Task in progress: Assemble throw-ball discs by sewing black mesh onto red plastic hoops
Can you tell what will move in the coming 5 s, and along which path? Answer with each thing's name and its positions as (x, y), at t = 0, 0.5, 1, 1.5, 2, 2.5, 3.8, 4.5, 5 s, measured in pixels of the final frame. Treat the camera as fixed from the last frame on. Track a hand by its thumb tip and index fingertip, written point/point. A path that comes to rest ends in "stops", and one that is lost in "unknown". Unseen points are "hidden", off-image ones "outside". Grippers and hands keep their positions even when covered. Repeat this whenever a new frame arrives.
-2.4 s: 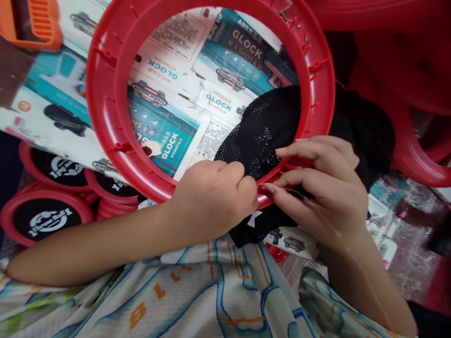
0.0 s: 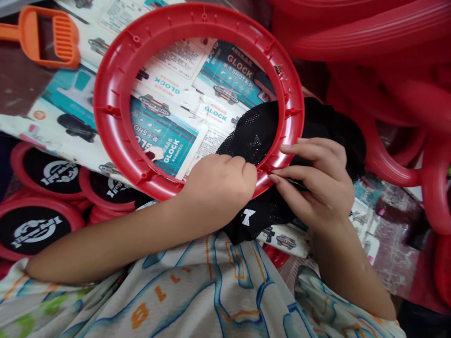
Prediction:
red plastic hoop: (199, 104) (201, 109) (204, 112) (202, 112) (198, 109) (198, 106) (197, 107) (199, 108) (215, 107)
thin pale string: (266, 173) (260, 174) (261, 178) (258, 176) (247, 179) (259, 174) (253, 173) stops
left hand: (246, 172)/(237, 183) (243, 178)/(233, 188) (243, 183)/(229, 187) (237, 181)/(225, 188) (233, 187)/(222, 175) (239, 173)/(228, 186) (240, 176)/(229, 186) (234, 177)/(223, 187) (239, 180)/(225, 183)
right hand: (272, 175)/(274, 176) (267, 168)/(272, 172) (268, 175)/(273, 173) (266, 169)/(273, 166) (261, 174)/(264, 176) (271, 169)/(273, 168) (262, 167)/(264, 166) stops

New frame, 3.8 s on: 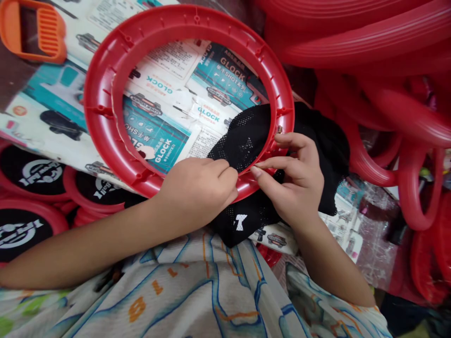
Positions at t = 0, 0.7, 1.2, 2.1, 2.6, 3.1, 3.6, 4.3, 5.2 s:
red plastic hoop: (190, 106) (192, 107) (209, 108) (191, 108) (190, 106) (189, 102) (187, 102) (194, 95) (228, 115)
thin pale string: (245, 173) (245, 173) (244, 173) (128, 155) (115, 135) (112, 130) (112, 134) (114, 130) (274, 166)
left hand: (233, 176)/(221, 185) (226, 177)/(216, 186) (231, 179)/(217, 183) (244, 169)/(235, 177) (242, 169)/(234, 182) (245, 170)/(234, 181) (244, 170)/(232, 180) (245, 167)/(234, 176) (272, 208)/(272, 171)
right hand: (254, 167)/(256, 166) (258, 166)/(260, 167) (255, 166)/(258, 165) (255, 172)/(253, 172) (262, 163)/(262, 164) (262, 169)/(264, 169) (256, 172)/(248, 173) (256, 169)/(250, 161) (278, 156)/(286, 155)

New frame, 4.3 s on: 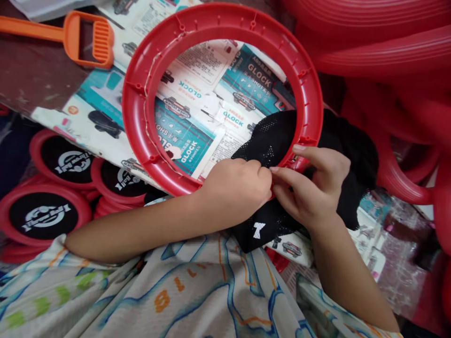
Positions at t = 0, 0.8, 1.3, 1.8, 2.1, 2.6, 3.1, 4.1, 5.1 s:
red plastic hoop: (223, 103) (253, 123) (270, 135) (287, 146) (293, 145) (301, 140) (300, 138) (295, 133) (291, 132)
thin pale string: (149, 133) (297, 176) (277, 178) (257, 181) (245, 182) (241, 183) (237, 179) (234, 177) (239, 185)
left hand: (266, 175)/(253, 183) (297, 220)/(297, 183) (178, 151)/(184, 126) (212, 191)/(215, 177) (229, 205)/(243, 166) (224, 199)/(237, 175) (226, 194)/(229, 178) (226, 193)/(227, 180) (222, 193)/(227, 178)
right hand: (276, 177)/(273, 169) (301, 166)/(308, 166) unknown

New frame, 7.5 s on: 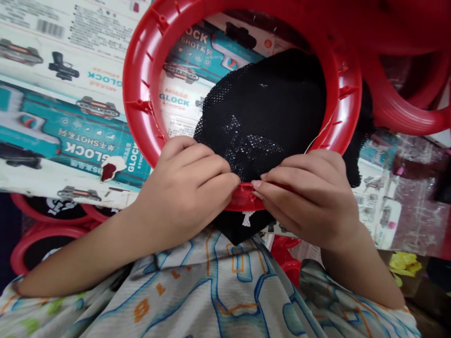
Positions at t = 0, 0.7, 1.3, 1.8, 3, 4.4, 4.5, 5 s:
red plastic hoop: (242, 94) (239, 93) (237, 93) (237, 95) (253, 97) (234, 92) (231, 94) (231, 96)
thin pale string: (316, 139) (315, 138) (317, 138) (318, 135) (329, 132) (321, 133) (325, 131) (327, 139)
left hand: (234, 180)/(232, 185) (232, 182)/(235, 188) (229, 190)/(243, 194) (230, 184)/(223, 191) (251, 185)/(237, 194) (252, 181)/(239, 193) (247, 184)/(234, 194) (236, 186)/(226, 196)
right hand: (259, 186)/(257, 188) (276, 187)/(276, 194) (270, 189)/(273, 196) (276, 186)/(271, 190) (274, 182)/(259, 175) (283, 193)/(287, 186) (284, 188)/(285, 177) (289, 184)/(283, 189)

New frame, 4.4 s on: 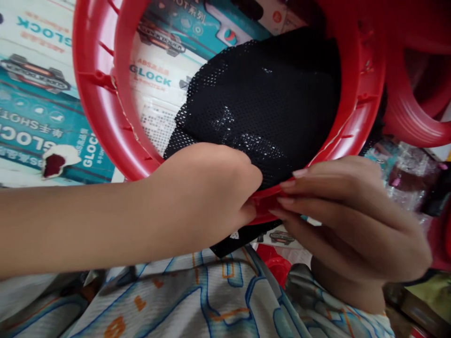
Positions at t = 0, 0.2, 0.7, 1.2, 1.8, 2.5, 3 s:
red plastic hoop: (230, 71) (225, 72) (225, 75) (232, 73) (223, 72) (224, 70) (221, 66)
thin pale string: (335, 136) (340, 134) (341, 145) (339, 145) (277, 194) (272, 196) (270, 196)
left hand: (244, 186)/(228, 199) (238, 189)/(221, 202) (225, 191)/(211, 203) unknown
right hand: (279, 205)/(286, 199) (280, 197)/(283, 186) (286, 193)/(280, 200) (275, 192)/(278, 202) (286, 192)/(292, 192) (286, 184)/(295, 197) (277, 187)/(293, 206)

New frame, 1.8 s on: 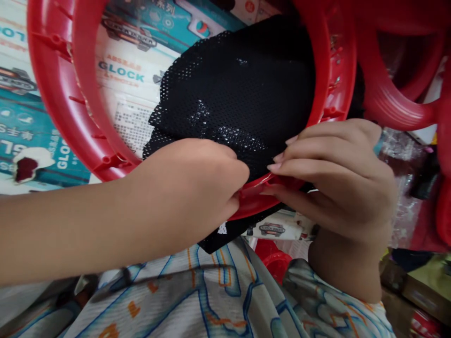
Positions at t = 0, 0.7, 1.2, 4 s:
red plastic hoop: (192, 60) (194, 57) (193, 56) (213, 83)
thin pale string: (261, 183) (256, 185) (256, 186) (249, 204)
right hand: (269, 180)/(273, 179) (270, 172)/(278, 185) (262, 177)/(278, 194) (305, 166)/(299, 179)

